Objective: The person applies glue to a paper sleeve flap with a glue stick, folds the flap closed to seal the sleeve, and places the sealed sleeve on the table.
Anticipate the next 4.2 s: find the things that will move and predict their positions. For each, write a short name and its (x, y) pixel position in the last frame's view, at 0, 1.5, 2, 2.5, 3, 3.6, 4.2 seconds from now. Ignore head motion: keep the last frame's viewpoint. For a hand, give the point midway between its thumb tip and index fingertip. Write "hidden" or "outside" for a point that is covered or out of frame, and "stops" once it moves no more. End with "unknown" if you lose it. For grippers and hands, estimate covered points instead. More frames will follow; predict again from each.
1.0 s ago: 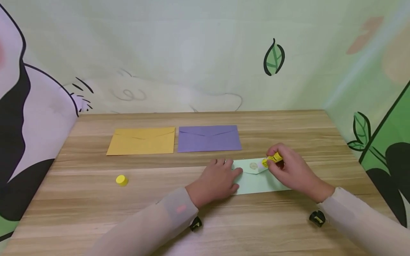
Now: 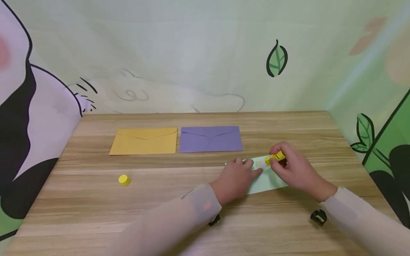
mint green envelope: (263, 176) (271, 170) (283, 163) (284, 157) (286, 151) (283, 142) (283, 140)
yellow glue stick: (274, 159) (278, 160) (277, 160) (279, 160) (279, 161) stops
left hand: (247, 172) (244, 179) (254, 175) (256, 170) (257, 166) (259, 158) (259, 159)
right hand: (264, 155) (268, 156) (267, 156) (269, 156) stops

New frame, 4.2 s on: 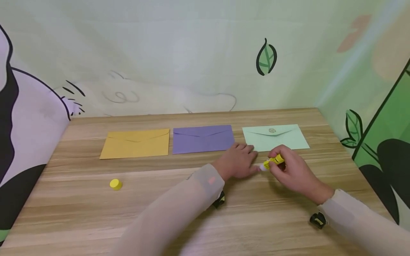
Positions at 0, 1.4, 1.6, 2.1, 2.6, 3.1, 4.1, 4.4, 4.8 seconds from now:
yellow glue stick: (272, 162) (275, 162) (274, 162) (264, 161) (238, 158) (224, 153) (210, 162) (208, 164) (205, 174)
left hand: (252, 157) (248, 157) (244, 157) (218, 162) (193, 158) (195, 155) (206, 164) (202, 163) (200, 170)
right hand: (263, 158) (266, 159) (265, 158) (255, 158) (232, 155) (219, 150) (211, 154) (209, 155) (207, 172)

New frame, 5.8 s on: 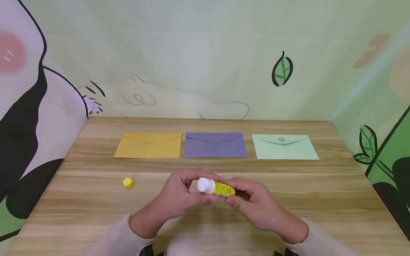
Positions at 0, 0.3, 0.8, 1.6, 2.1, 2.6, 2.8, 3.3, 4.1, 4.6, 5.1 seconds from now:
yellow glue stick: (217, 188) (218, 186) (219, 191) (217, 197) (223, 191) (221, 204) (220, 199) (215, 189) (216, 202) (215, 204) (217, 200)
left hand: (215, 184) (216, 182) (218, 185) (214, 193) (216, 187) (220, 199) (219, 195) (214, 185) (213, 198) (184, 182) (140, 181)
right hand: (217, 187) (215, 186) (215, 196) (217, 201) (220, 196) (220, 211) (218, 207) (216, 193) (214, 203) (216, 203) (218, 201)

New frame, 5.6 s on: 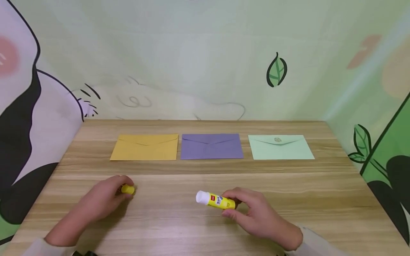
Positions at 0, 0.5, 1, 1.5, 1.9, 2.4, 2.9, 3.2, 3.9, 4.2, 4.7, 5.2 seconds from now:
yellow glue stick: (216, 201) (216, 201) (210, 207) (213, 207) (213, 211) (216, 220) (218, 232) (219, 239) (220, 246) (217, 236) (207, 229) (171, 205)
yellow glue stick cap: (128, 189) (157, 194) (181, 204) (186, 206) (191, 211) (196, 221) (198, 236) (198, 243) (200, 249) (199, 239) (196, 227) (166, 198)
left hand: (137, 186) (163, 188) (186, 200) (190, 202) (194, 208) (196, 219) (195, 230) (195, 234) (199, 240) (198, 231) (199, 223) (173, 193)
right hand: (217, 201) (217, 199) (212, 204) (215, 205) (214, 208) (211, 216) (210, 227) (213, 237) (212, 244) (210, 232) (201, 221) (219, 200)

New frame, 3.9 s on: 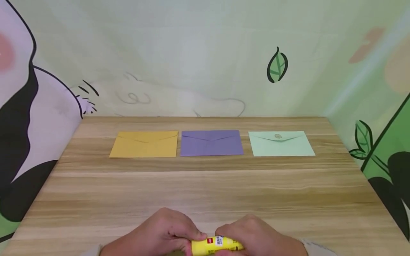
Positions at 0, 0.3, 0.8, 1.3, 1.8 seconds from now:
yellow glue stick: (220, 243) (217, 234) (207, 227) (170, 203) (134, 181)
yellow glue stick cap: (199, 247) (197, 237) (195, 226) (165, 196) (127, 175)
left hand: (198, 238) (198, 228) (199, 220) (173, 190) (137, 170)
right hand: (212, 242) (210, 229) (200, 218) (219, 197) (232, 178)

